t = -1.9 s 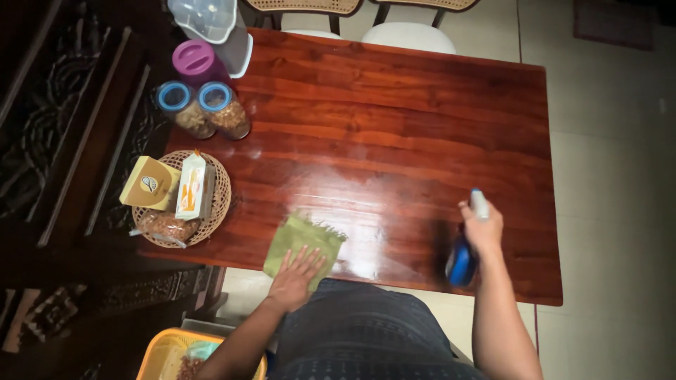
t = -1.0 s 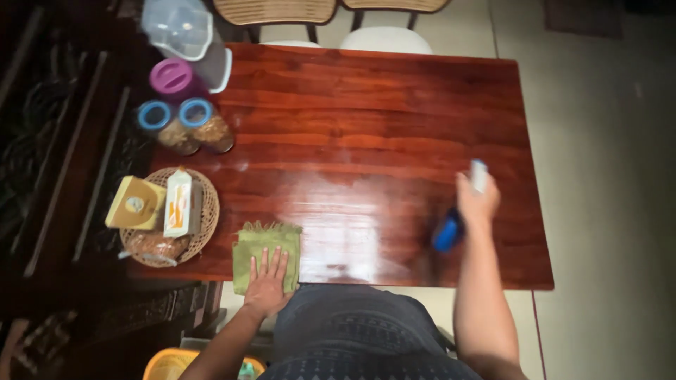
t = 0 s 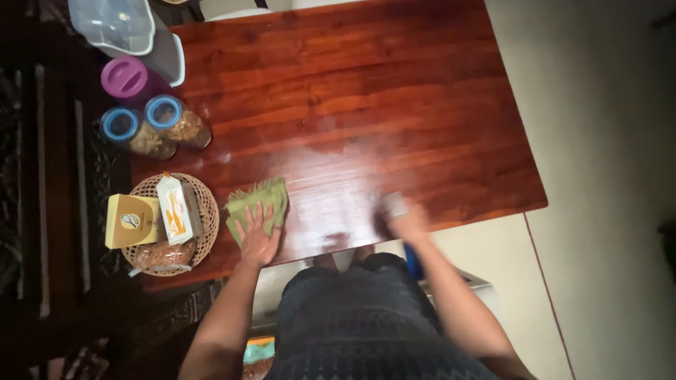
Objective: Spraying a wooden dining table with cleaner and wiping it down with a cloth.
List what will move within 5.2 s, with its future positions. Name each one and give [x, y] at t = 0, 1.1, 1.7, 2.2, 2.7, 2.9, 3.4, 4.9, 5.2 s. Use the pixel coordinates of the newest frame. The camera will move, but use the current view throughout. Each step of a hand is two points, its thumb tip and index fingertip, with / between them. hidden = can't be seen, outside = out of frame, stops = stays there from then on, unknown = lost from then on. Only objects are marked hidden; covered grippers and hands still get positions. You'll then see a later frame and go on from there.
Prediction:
green cloth: [257, 212] [422, 186] [446, 182] [279, 220] [353, 155] [376, 158] [351, 178] [311, 202] [260, 224]
blue spray bottle: [408, 239] [523, 143] [548, 142] [475, 165] [473, 170] [489, 163] [485, 178] [511, 160] [479, 171]
left hand: [279, 227]/[270, 204] [452, 207]/[434, 193] [468, 208]/[464, 186] [314, 208]/[287, 195] [366, 155]/[356, 143] [354, 148]/[359, 150] [376, 187]/[357, 165] [342, 204]/[311, 190] [281, 202]/[251, 204]
right hand: [385, 211]/[391, 209] [494, 130]/[495, 126] [518, 130]/[519, 128] [444, 156]/[446, 154] [442, 154]/[443, 150] [463, 146]/[465, 145] [459, 150]/[463, 149] [482, 146]/[479, 144] [453, 163]/[448, 158]

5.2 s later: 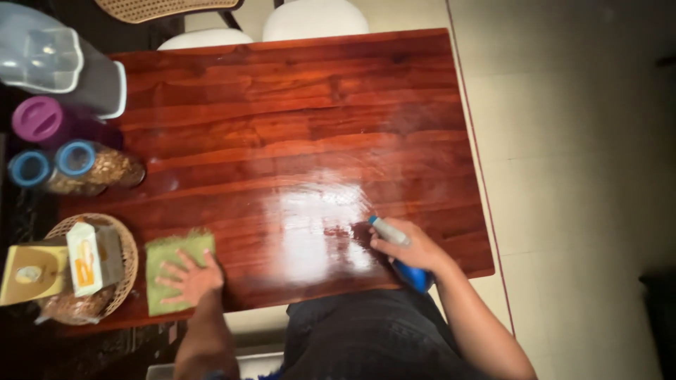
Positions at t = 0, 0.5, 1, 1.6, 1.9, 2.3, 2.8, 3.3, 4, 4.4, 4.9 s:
green cloth: [181, 273] [422, 193] [240, 261] [471, 248] [467, 175] [507, 233] [467, 205] [545, 149] [525, 131] [452, 135] [502, 53]
blue spray bottle: [401, 255] [486, 268] [496, 260] [558, 257] [651, 248] outside outside [671, 107] [614, 19] outside outside
left hand: [207, 250]/[174, 249] [436, 218]/[435, 186] [272, 251]/[242, 242] [484, 281]/[496, 261] [493, 195]/[479, 178] [530, 232]/[515, 214] [491, 196]/[462, 186] [572, 148]/[559, 128] [551, 118]/[524, 113] [459, 112]/[439, 128] [519, 35]/[495, 38]
right hand: [374, 243]/[372, 235] [457, 249]/[456, 242] [466, 242]/[466, 236] [528, 243]/[523, 236] [619, 236]/[612, 228] outside outside [644, 120]/[633, 118] [598, 40]/[583, 43] outside/[564, 3] outside

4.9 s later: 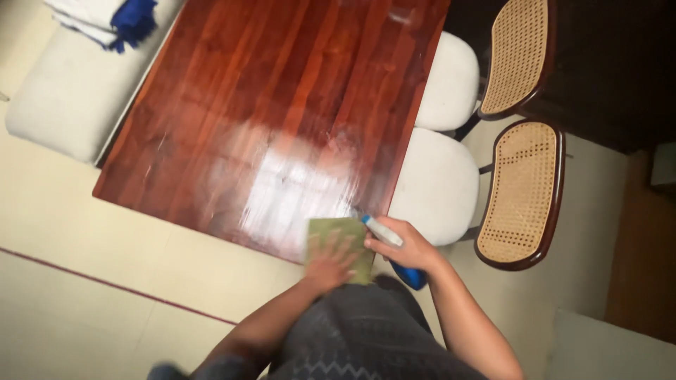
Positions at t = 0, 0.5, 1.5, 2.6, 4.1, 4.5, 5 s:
green cloth: [339, 250] [262, 206] [194, 173] [361, 158] outside [242, 53] outside
blue spray bottle: [396, 253] [402, 221] [404, 132] [426, 124] [448, 67] [445, 78] [445, 75]
left hand: [354, 273]/[358, 248] [292, 213]/[277, 189] [218, 158]/[175, 160] [382, 174]/[372, 142] outside [264, 38]/[229, 35] [355, 3]/outside
right hand: [368, 245]/[368, 237] [372, 216]/[372, 212] [374, 132]/[375, 132] [397, 125]/[397, 125] [429, 52]/[429, 53] [426, 64]/[424, 64] [424, 63]/[423, 62]

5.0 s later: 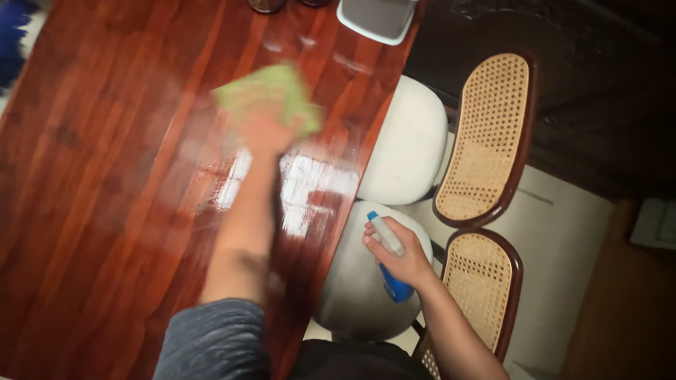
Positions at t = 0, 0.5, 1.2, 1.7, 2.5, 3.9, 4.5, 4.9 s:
green cloth: [268, 106] [295, 304] [244, 165] outside outside [118, 316] [5, 290] outside
blue spray bottle: [392, 259] [370, 286] [364, 317] [344, 379] outside outside outside outside
left hand: [300, 120]/[278, 95] [311, 338]/[317, 298] [278, 181]/[254, 157] outside/[151, 356] outside [131, 360]/[136, 322] [23, 317]/[40, 275] outside
right hand: [366, 240]/[368, 232] [338, 274]/[340, 264] [332, 303]/[334, 293] [308, 373]/[308, 357] outside outside outside outside

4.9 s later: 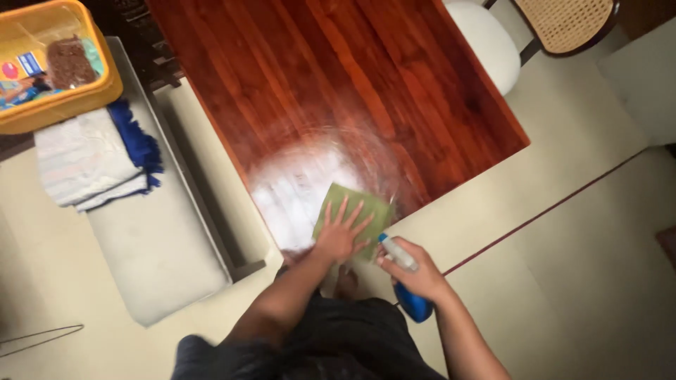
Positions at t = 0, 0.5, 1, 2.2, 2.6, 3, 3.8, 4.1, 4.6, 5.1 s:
green cloth: [352, 221] [233, 109] [242, 156] outside [187, 7] outside outside outside [238, 39] outside
blue spray bottle: [407, 281] [300, 221] [246, 183] [176, 43] [192, 25] outside [263, 50] [252, 48] [278, 106] [283, 109]
left hand: [368, 241]/[371, 212] [263, 131]/[261, 103] [248, 191]/[269, 174] [277, 17]/[286, 17] [185, 47]/[214, 45] outside [177, 2]/outside outside [230, 82]/[262, 68] outside
right hand: [380, 262]/[380, 255] [280, 198]/[286, 192] [231, 158]/[241, 154] [175, 19]/[185, 25] [201, 0]/[208, 10] outside [268, 37]/[281, 39] [257, 38]/[272, 38] [289, 98]/[304, 101] [294, 100]/[309, 103]

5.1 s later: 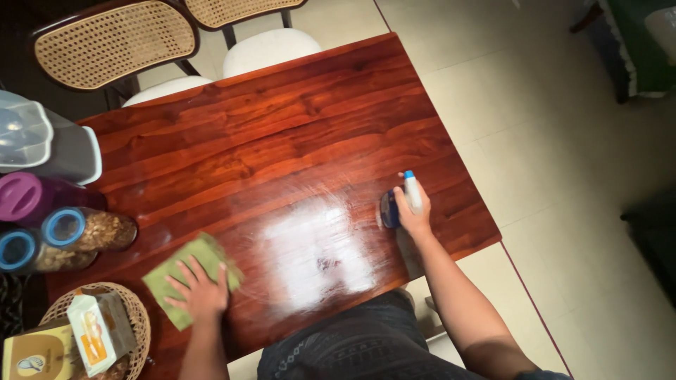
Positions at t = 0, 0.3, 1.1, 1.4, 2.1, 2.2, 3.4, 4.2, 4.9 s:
green cloth: [192, 281] [226, 218] [418, 128] [463, 127] [304, 233] [295, 257] [439, 153] [433, 156] [338, 199]
blue spray bottle: [400, 203] [402, 208] [491, 194] [501, 192] [474, 163] [472, 162] [475, 181] [394, 201] [246, 214]
left hand: [223, 263]/[188, 255] [260, 205]/[222, 195] [441, 140]/[418, 118] [478, 150]/[470, 124] [320, 222]/[285, 215] [313, 238]/[277, 235] [471, 228]/[441, 182] [414, 203]/[405, 195] [267, 211]/[245, 196]
right hand: [396, 189]/[402, 175] [399, 196]/[404, 182] [483, 189]/[483, 177] [491, 186]/[486, 174] [465, 159]/[462, 148] [465, 159]/[461, 148] [493, 177]/[493, 138] [419, 161]/[419, 139] [316, 235]/[313, 192]

